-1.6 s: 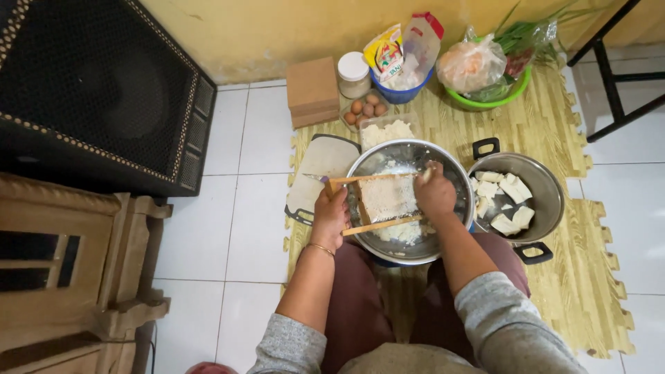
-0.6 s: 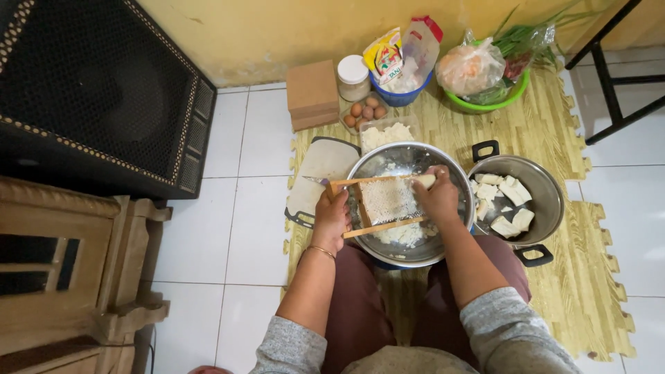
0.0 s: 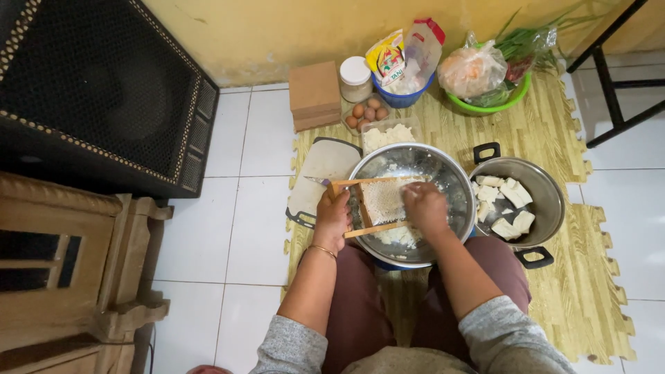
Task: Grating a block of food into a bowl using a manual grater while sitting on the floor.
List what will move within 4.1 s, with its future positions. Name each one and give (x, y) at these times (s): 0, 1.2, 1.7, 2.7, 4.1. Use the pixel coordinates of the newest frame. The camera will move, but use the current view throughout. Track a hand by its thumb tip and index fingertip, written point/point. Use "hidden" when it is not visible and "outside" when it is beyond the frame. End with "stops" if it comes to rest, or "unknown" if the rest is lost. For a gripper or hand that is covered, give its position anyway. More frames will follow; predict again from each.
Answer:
white chunk of peeled cassava: (409, 190) hidden hidden hidden (386, 191)
right hand: (401, 189)/(409, 189) (378, 200)/(382, 195) (373, 202)/(378, 199) (375, 197)/(380, 195) (380, 194)/(385, 187)

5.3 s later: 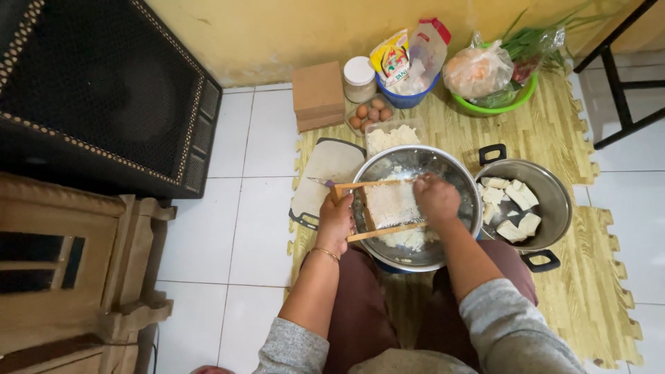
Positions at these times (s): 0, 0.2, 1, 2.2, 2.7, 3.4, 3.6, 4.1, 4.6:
white chunk of peeled cassava: (420, 184) (419, 184) (414, 185) (419, 189) (390, 206) hidden hidden hidden (430, 179)
right hand: (417, 180)/(426, 183) (394, 187)/(399, 186) (409, 181)/(416, 182) (404, 197)/(409, 192) (384, 203)/(385, 202) (410, 186)/(415, 188) (407, 191)/(413, 193) (411, 185)/(421, 191) (427, 181)/(431, 171)

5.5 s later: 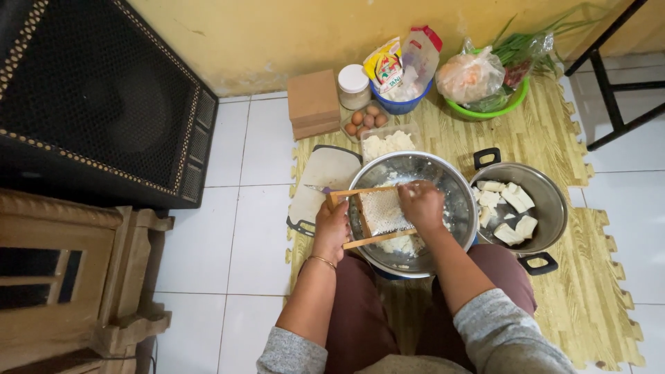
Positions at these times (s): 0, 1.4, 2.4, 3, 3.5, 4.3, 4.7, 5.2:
white chunk of peeled cassava: (409, 191) hidden hidden (394, 197) (419, 193) (412, 192) hidden hidden
right hand: (399, 187)/(405, 188) (381, 199)/(385, 201) (378, 202)/(380, 203) (387, 196)/(391, 196) (412, 199)/(419, 193) (406, 190)/(410, 187) (388, 197)/(391, 195) (386, 196)/(392, 191)

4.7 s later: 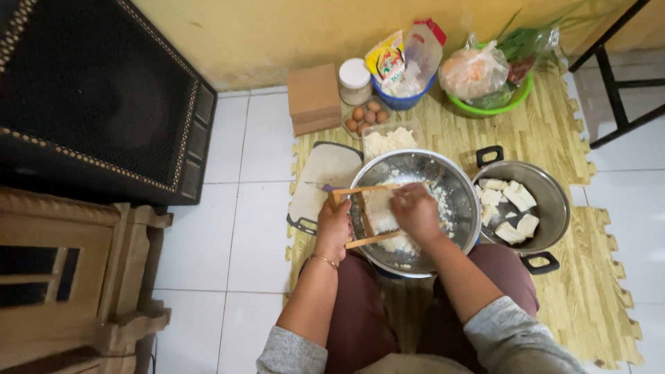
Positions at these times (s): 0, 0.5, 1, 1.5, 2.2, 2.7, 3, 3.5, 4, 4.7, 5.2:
white chunk of peeled cassava: hidden hidden hidden hidden (417, 194) (413, 193) (394, 206) (391, 204) (403, 197) (388, 202) (390, 202)
right hand: (390, 196)/(393, 194) (388, 195)/(394, 190) (385, 202)/(390, 195) (382, 206)/(388, 199) (405, 198)/(413, 191) (400, 192)/(407, 186) (383, 206)/(388, 200) (382, 204)/(386, 198) (395, 197)/(400, 195) (377, 203)/(381, 196) (378, 204)/(382, 197)

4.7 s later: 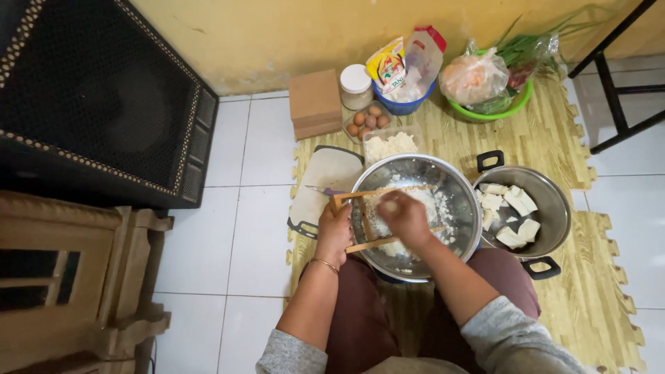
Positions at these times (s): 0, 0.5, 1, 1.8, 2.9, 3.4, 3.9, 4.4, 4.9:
wooden-framed metal grater: (376, 216) (377, 216) (390, 216) (388, 217) (387, 215) (390, 214) (387, 215) (392, 219) (391, 221)
white chunk of peeled cassava: (389, 207) (390, 208) (429, 187) (422, 185) (422, 183) (450, 187) (440, 196) (432, 192) (407, 193)
left hand: (346, 202)/(345, 204) (347, 205)/(346, 206) (348, 204)/(346, 206) (349, 205)/(347, 205) (346, 204)/(344, 203) (345, 205)/(342, 205) (346, 209)/(344, 208) (354, 216)/(351, 219) (365, 209)/(360, 215)
right hand: (378, 208)/(381, 201) (379, 209)/(383, 202) (417, 198)/(425, 188) (413, 186)/(426, 185) (417, 186)/(428, 180) (440, 185)/(450, 186) (436, 197)/(441, 192) (434, 192)/(433, 183) (413, 196)/(405, 185)

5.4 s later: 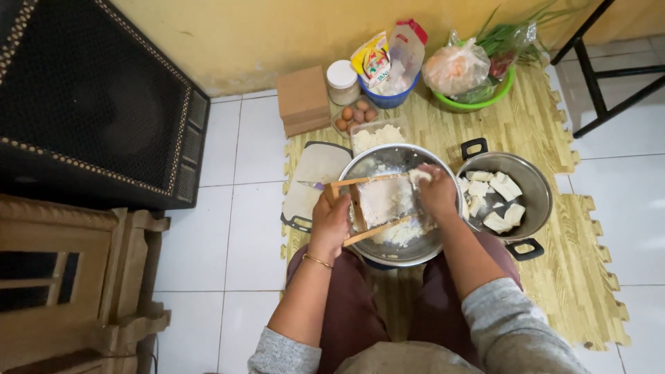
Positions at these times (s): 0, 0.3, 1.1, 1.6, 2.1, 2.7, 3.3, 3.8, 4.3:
white chunk of peeled cassava: (419, 177) (420, 185) (395, 189) (420, 194) (403, 204) (418, 181) (385, 183) (417, 184) (383, 197)
left hand: (345, 193)/(344, 198) (344, 194)/(343, 197) (349, 186)/(348, 188) (343, 185)/(341, 189) (351, 178)/(347, 183) (354, 184)/(352, 185) stops
right hand: (421, 182)/(418, 171) (422, 187)/(422, 180) (400, 194)/(394, 179) (415, 196)/(422, 197) (403, 209)/(402, 197) (418, 182)/(421, 175) (388, 190)/(384, 178) (413, 187)/(415, 181) (385, 202)/(383, 188)

